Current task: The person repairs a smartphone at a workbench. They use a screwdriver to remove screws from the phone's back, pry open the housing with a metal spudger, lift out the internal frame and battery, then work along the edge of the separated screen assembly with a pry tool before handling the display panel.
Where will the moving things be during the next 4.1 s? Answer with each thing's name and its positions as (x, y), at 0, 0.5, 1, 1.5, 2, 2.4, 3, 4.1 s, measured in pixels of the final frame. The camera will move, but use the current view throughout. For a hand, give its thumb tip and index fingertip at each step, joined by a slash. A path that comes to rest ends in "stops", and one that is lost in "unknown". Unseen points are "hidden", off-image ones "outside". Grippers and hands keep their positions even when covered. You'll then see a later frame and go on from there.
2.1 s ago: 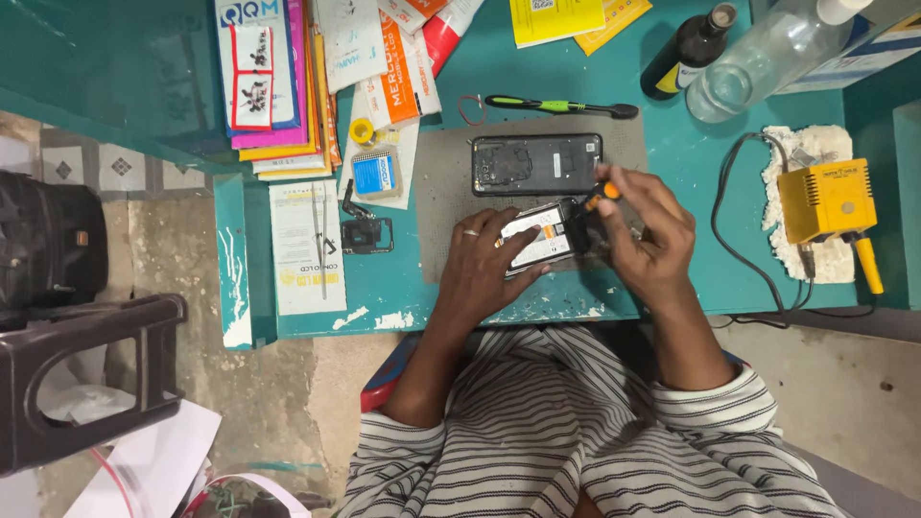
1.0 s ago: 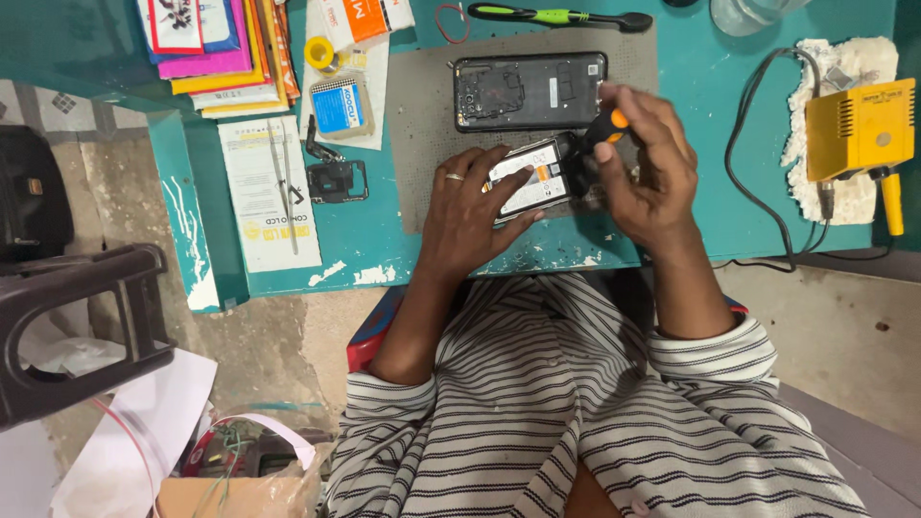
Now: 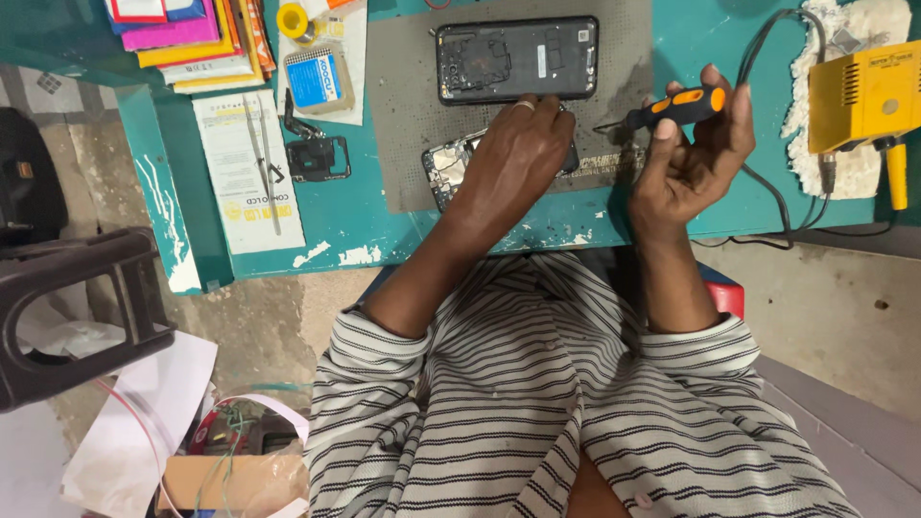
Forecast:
black and orange screwdriver: (671, 109) (666, 111) (666, 110) (666, 106) (644, 106) (625, 124) (608, 121) (600, 133)
opened smartphone with exposed battery: (492, 158) (485, 160) (506, 154) (506, 154) (511, 170) (524, 185) (524, 189) (524, 196)
left hand: (547, 139)/(553, 131) (552, 137)/(555, 120) (501, 78)/(516, 58) (479, 86)/(505, 74) (532, 207)/(501, 145) (542, 218)/(516, 168) (543, 220)/(519, 169) (541, 228)/(517, 179)
right hand: (670, 124)/(741, 98) (664, 125)/(729, 95) (662, 124)/(729, 93) (663, 121)/(734, 90) (623, 115)/(686, 85) (601, 132)/(652, 109) (590, 134)/(631, 104) (588, 134)/(617, 122)

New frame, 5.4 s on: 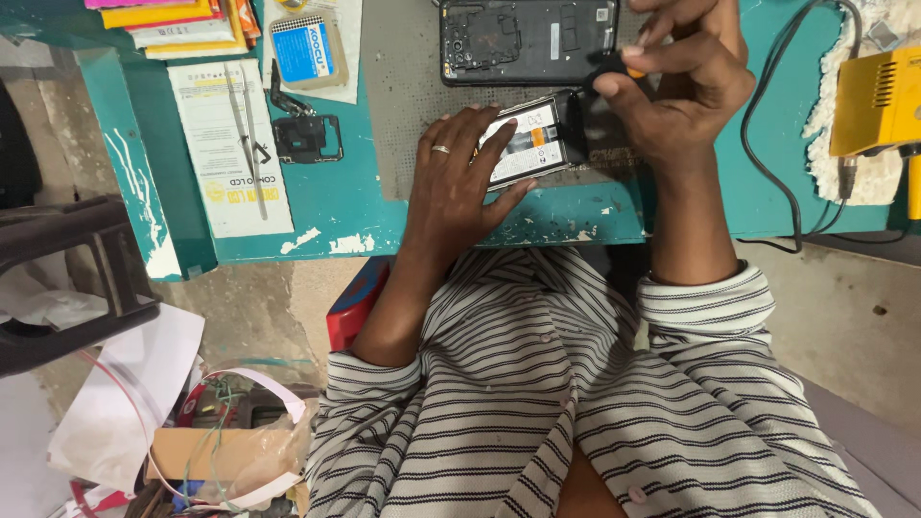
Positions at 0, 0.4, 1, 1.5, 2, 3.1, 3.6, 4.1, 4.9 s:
black and orange screwdriver: (610, 68) (590, 91) (614, 71) (614, 92) (620, 70) (634, 59) (633, 69) (638, 48) (687, 49)
left hand: (531, 184)/(508, 124) (533, 185)/(511, 126) (541, 188)/(520, 129) (541, 188)/(520, 130) (539, 187)/(520, 128) (536, 189)/(517, 130) (535, 190)/(517, 128) (534, 188)/(514, 128) (537, 105)/(559, 65)
right hand: (594, 89)/(630, 58) (572, 104)/(608, 70) (623, 74)/(625, 46) (606, 92)/(639, 75) (639, 62)/(645, 29) (657, 59)/(661, 17) (627, 66)/(659, 49) (665, 51)/(680, 3) (680, 71)/(769, 34)

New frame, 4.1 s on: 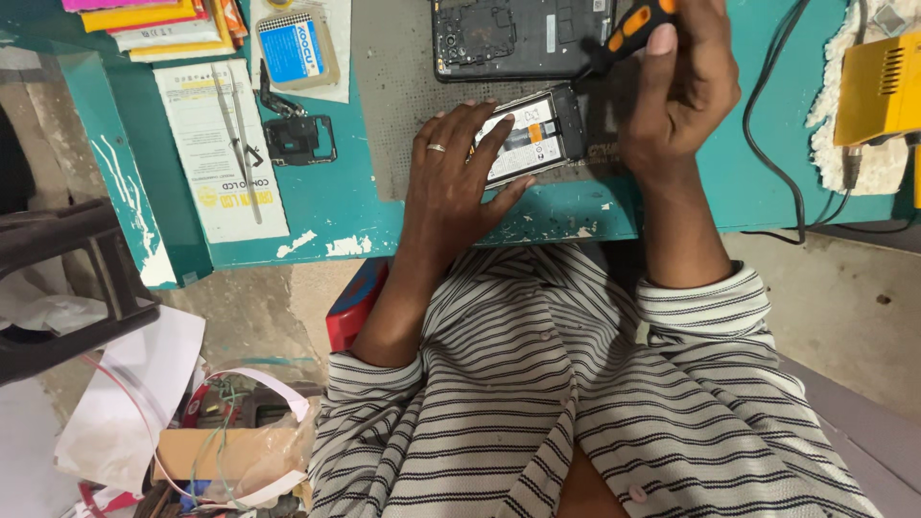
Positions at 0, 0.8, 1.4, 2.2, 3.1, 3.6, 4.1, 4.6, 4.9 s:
black and orange screwdriver: (630, 32) (681, 30) (649, 38) (639, 28) (513, 9) outside hidden hidden hidden
opened smartphone with exposed battery: (509, 141) (493, 128) (480, 129) (473, 120) (353, 44) outside hidden hidden hidden
left hand: (529, 181)/(505, 120) (528, 95)/(549, 53) (535, 76)/(540, 62) (478, 19)/outside (406, 98)/outside (271, 29)/outside unknown
right hand: (658, 33)/outside (675, 54)/(767, 10) (645, 54)/(719, 9) (633, 47)/outside (492, 36)/outside outside unknown

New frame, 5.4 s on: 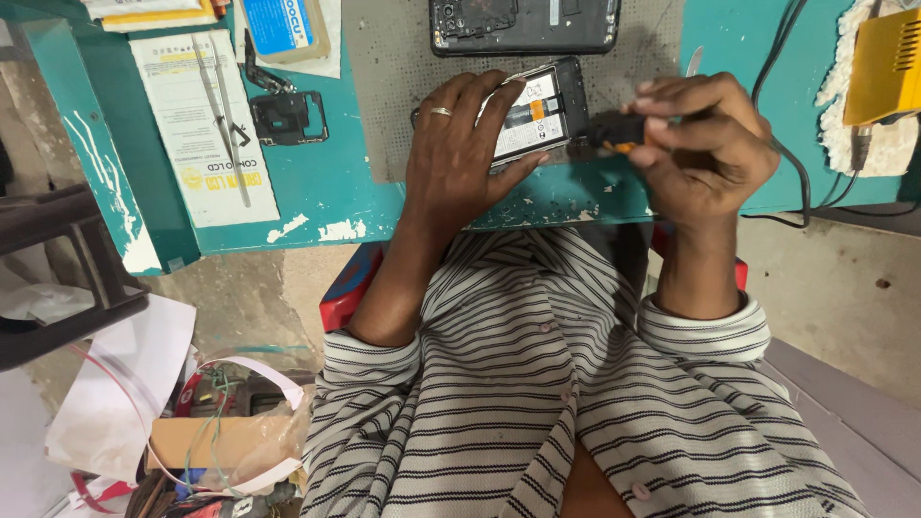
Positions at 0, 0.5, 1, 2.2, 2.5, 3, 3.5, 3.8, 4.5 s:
black and orange screwdriver: (614, 134) (621, 141) (653, 154) (590, 159) (568, 161) (587, 149) (598, 141) (614, 140) (608, 134)
opened smartphone with exposed battery: (508, 118) (527, 131) (540, 137) (494, 122) (464, 119) (461, 123) (470, 128) stops
left hand: (545, 156)/(513, 81) (561, 166)/(532, 99) (572, 170)/(547, 108) (534, 162)/(500, 85) (507, 164)/(470, 78) (507, 169)/(467, 82) (516, 172)/(477, 85) stops
right hand: (617, 153)/(648, 124) (624, 149)/(643, 132) (652, 190)/(676, 163) (574, 194)/(608, 165) (542, 191)/(585, 159) (581, 166)/(611, 138) (635, 162)/(636, 127) (649, 149)/(653, 109) (630, 140)/(633, 107)

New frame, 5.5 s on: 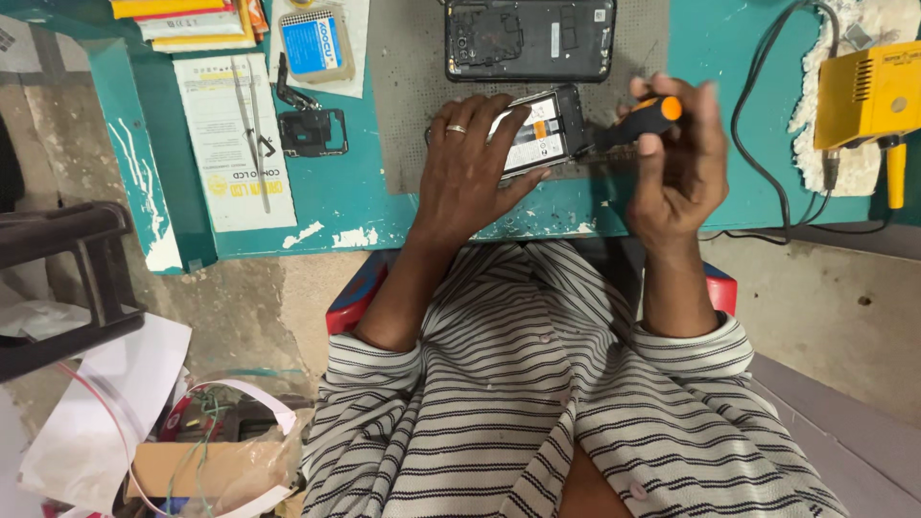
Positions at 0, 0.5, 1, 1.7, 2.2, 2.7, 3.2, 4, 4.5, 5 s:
black and orange screwdriver: (642, 122) (684, 117) (695, 114) (675, 130) (659, 133) (647, 139) (659, 136) (683, 76) (674, 84) (674, 84)
opened smartphone with exposed battery: (512, 138) (503, 138) (508, 138) (520, 135) (506, 137) (500, 139) (506, 137) (515, 142) (534, 145) (539, 146)
left hand: (545, 170)/(518, 108) (577, 162)/(579, 124) (571, 146)/(573, 122) (515, 96)/(507, 44) (497, 188)/(432, 108) (467, 186)/(423, 105) (474, 183)/(432, 104) (536, 176)/(507, 107) (547, 181)/(520, 116) (551, 184)/(522, 116)
right hand: (651, 139)/(705, 88) (709, 126)/(794, 98) (719, 127)/(801, 101) (688, 146)/(738, 117) (670, 150)/(725, 122) (657, 156)/(708, 130) (664, 155)/(711, 132) (635, 130)/(627, 95) (621, 153)/(635, 121) (586, 142)/(608, 97)

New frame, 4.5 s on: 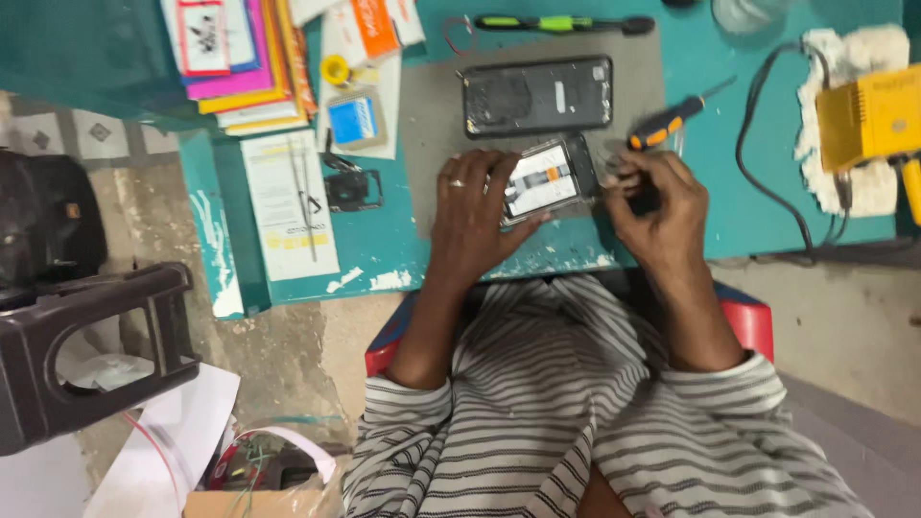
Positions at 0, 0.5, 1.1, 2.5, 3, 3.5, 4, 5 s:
opened smartphone with exposed battery: (530, 183) (536, 184) (537, 182) (527, 183) (531, 185) (531, 185) (534, 187) (503, 182)
long metal tweezers: (302, 201) (302, 201) (302, 201) (302, 201) (308, 208) (568, 241) (728, 197) (664, 227)
left hand: (545, 216)/(512, 158) (550, 219)/(515, 157) (550, 215)/(516, 153) (370, 192)/(316, 187) (305, 222)/(301, 235) (570, 262)/(554, 255) (502, 242)/(464, 165) (419, 156)/(455, 105)
right hand: (615, 184)/(624, 154) (580, 177)/(596, 134) (607, 173)/(593, 156) (585, 174)/(602, 167) (607, 181)/(624, 171) (582, 222)/(573, 206) (670, 192)/(685, 173) (617, 233)/(601, 224)

